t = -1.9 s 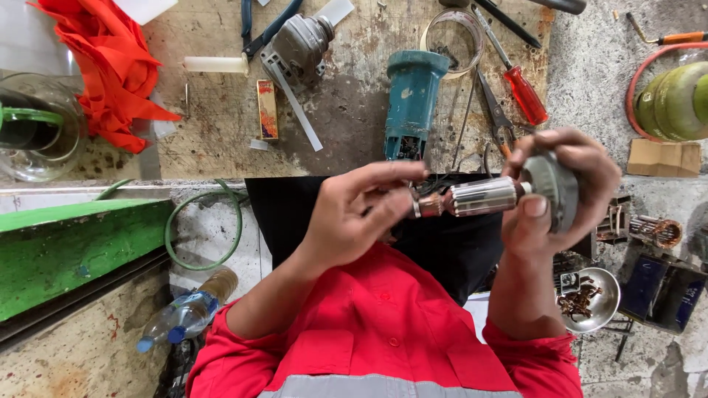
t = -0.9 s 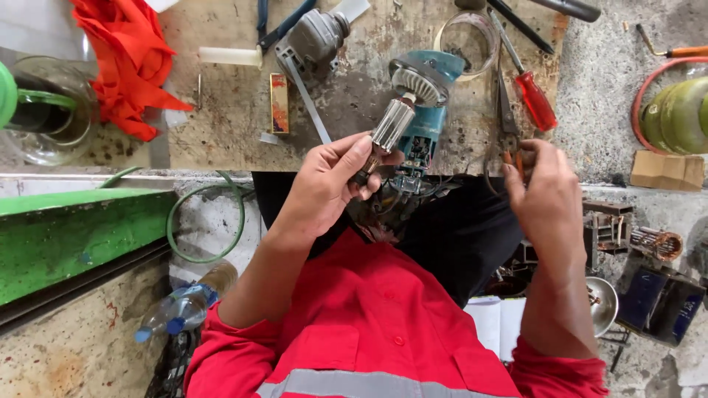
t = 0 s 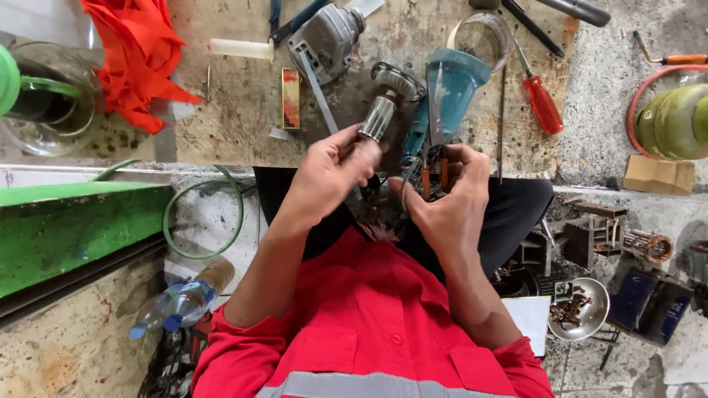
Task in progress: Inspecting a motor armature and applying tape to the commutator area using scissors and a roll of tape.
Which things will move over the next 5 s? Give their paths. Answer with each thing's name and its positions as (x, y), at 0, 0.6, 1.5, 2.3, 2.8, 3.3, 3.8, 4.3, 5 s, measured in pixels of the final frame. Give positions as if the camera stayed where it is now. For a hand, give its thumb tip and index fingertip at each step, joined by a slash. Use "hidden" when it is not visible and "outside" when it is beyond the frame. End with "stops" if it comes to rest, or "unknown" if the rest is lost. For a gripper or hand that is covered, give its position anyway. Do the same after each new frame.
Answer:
motor armature with fan and metal end plate: (379, 117) (369, 116) (370, 113) (368, 115) (368, 113) (367, 112) (360, 120) (465, 209) (523, 242)
orange-handled scissors: (433, 155) (468, 198) (378, 203) (369, 196) (368, 195) (518, 145) (499, 132) stops
left hand: (373, 149)/(376, 130) (341, 156)/(332, 140) (325, 151)/(331, 146) (323, 150)/(329, 143) (323, 147)/(331, 141) (341, 145)/(337, 123) (336, 149)/(332, 131) (413, 244)/(415, 191) (450, 250)/(453, 216)
right hand: (394, 177)/(452, 145) (439, 220)/(450, 203) (383, 222)/(375, 231) (372, 213)/(372, 212) (367, 217)/(370, 215) (508, 161)/(524, 155) (464, 137)/(481, 100) (497, 250)/(526, 155) (564, 338)/(622, 195)

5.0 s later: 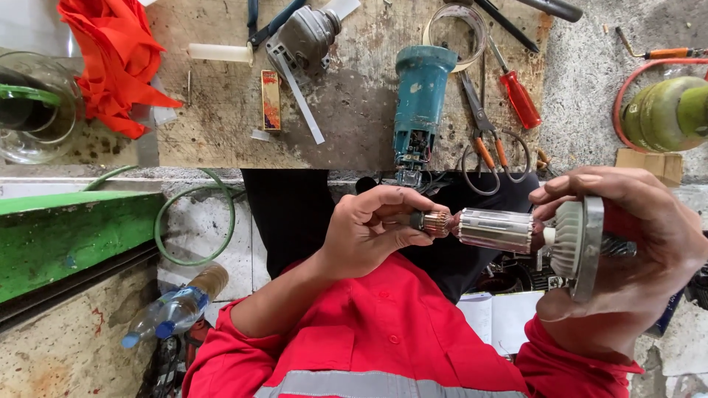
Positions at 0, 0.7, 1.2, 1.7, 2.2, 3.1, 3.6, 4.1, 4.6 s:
motor armature with fan and metal end plate: (498, 229) (524, 228) (547, 233) (607, 273) (592, 283) (579, 274) (580, 276) (579, 275) (586, 285)
teal motor housing: (419, 102) (419, 102) (424, 105) (426, 257) (429, 281) (411, 284) (447, 294) (444, 295) (416, 260)
left hand: (428, 241)/(430, 207) (446, 219)/(449, 181) (453, 111)/(412, 61) (436, 266)/(438, 217) (431, 277)/(441, 249) (425, 277)/(447, 214) (479, 330)/(500, 219) (471, 282)/(507, 237) (409, 310)/(450, 209)
right hand: (539, 322)/(588, 179) (558, 314)/(620, 172) (579, 314)/(645, 183) (668, 339)/(673, 239) (661, 367)/(661, 242) (643, 353)/(648, 235) (644, 345)/(656, 234) (647, 347)/(653, 232) (669, 378)/(670, 240)

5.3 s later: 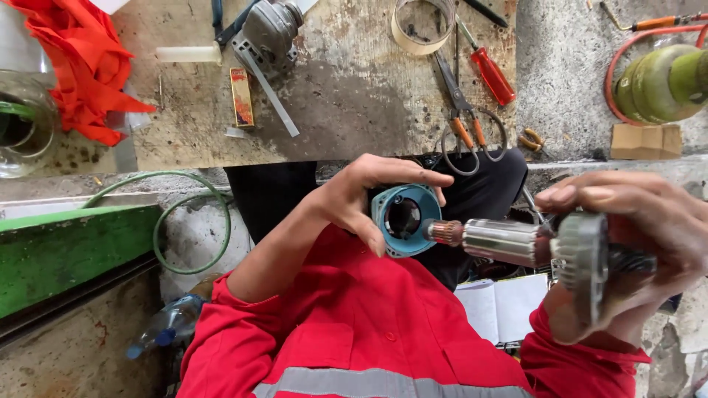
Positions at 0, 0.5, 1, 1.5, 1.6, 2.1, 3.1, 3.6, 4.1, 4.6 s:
motor armature with fan and metal end plate: (503, 242) (448, 221) (438, 218) (440, 217) (436, 215) (435, 212) (433, 201) (430, 196) (424, 154) (421, 101)
teal motor housing: (404, 218) (405, 208) (402, 209) (400, 205) (397, 203) (398, 202) (396, 195) (395, 189) (399, 185) (406, 154)
left hand: (374, 255)/(441, 178) (383, 209)/(455, 164) (387, 226)/(440, 123) (384, 222)/(442, 116) (385, 224)/(443, 118) (387, 223)/(444, 119) (390, 211)/(443, 111) (388, 203)/(447, 107) (395, 138)/(423, 71) (421, 90)/(412, 56)
right hand: (572, 289)/(583, 198) (473, 315)/(484, 188) (425, 281)/(437, 176) (415, 274)/(429, 170) (414, 273)/(425, 170) (412, 268)/(420, 165) (414, 255)/(417, 158) (410, 254)/(414, 156) (408, 214)/(457, 106) (437, 132)/(456, 81)

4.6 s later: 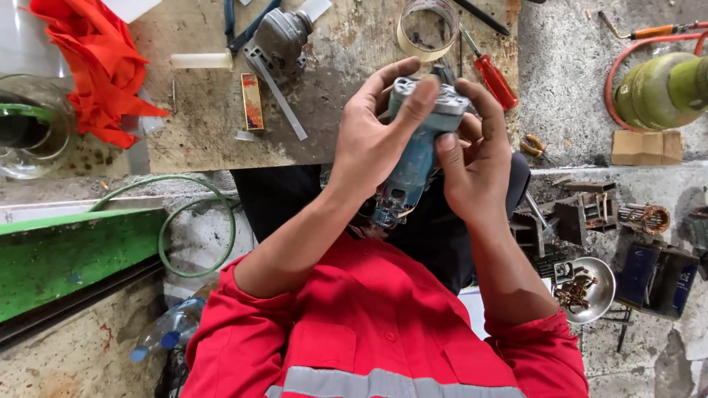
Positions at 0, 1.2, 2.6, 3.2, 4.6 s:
motor armature with fan and metal end plate: (428, 106) (426, 113) (514, 196) (575, 176) (535, 185)
teal motor housing: (414, 157) (411, 171) (411, 214) (396, 224) (378, 39)
left hand: (430, 94)/(419, 63) (442, 143)/(434, 97) (445, 244)/(471, 177) (398, 292)/(434, 143) (399, 38)/outside
right hand: (443, 136)/(461, 87) (433, 162)/(465, 95) (566, 246)/(578, 136) (604, 219)/(618, 141) (545, 244)/(609, 170)

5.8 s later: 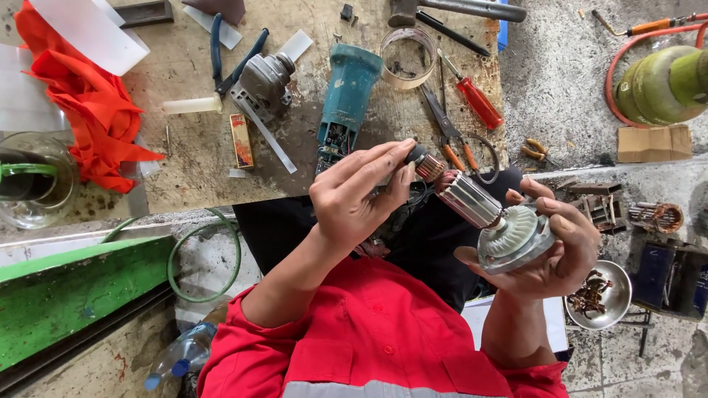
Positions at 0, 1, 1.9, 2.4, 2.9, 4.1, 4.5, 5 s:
motor armature with fan and metal end plate: (472, 201) (465, 192) (445, 196) (448, 195) (445, 195) (371, 202) (385, 201) (394, 210)
roll of masking tape: (407, 57) (407, 57) (407, 57) (407, 57) (407, 57) (405, 57) (444, 159) (440, 183)
left hand: (408, 163)/(408, 152) (405, 178)/(405, 164) (399, 184)/(394, 167) (392, 178)/(397, 157) (392, 170)/(405, 149) (372, 178)/(388, 158) (419, 208)/(408, 144) (451, 228)/(415, 134)
right hand: (462, 253)/(558, 221) (492, 251)/(519, 166) (501, 230)/(466, 175) (501, 229)/(469, 176) (498, 231)/(465, 179) (408, 87)/(405, 73) (445, 186)/(450, 181) (460, 215)/(442, 193)

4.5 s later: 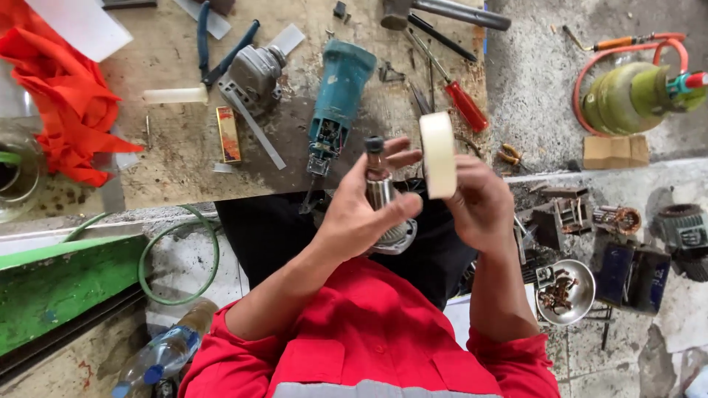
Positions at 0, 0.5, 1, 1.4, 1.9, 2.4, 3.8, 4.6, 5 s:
motor armature with fan and metal end plate: (382, 195) (391, 204) (384, 209) (393, 213) (381, 218) stops
roll of masking tape: (438, 155) (446, 177) (438, 182) (460, 181) (472, 187) (468, 188) stops
left hand: (417, 201)/(404, 139) (447, 222)/(413, 128) (436, 225)/(413, 137) (442, 225)/(430, 157) (430, 202)/(437, 194) (424, 197)/(429, 190) (421, 197)/(424, 192) (423, 198)/(428, 190) (416, 197)/(423, 192)
right hand: (437, 182)/(442, 177) (455, 210)/(437, 188) (429, 219)/(428, 212) (456, 218)/(444, 197) (458, 220)/(451, 199) (461, 215)/(451, 194) (449, 213)/(445, 193) (455, 214)/(450, 192) (446, 212)/(444, 193)

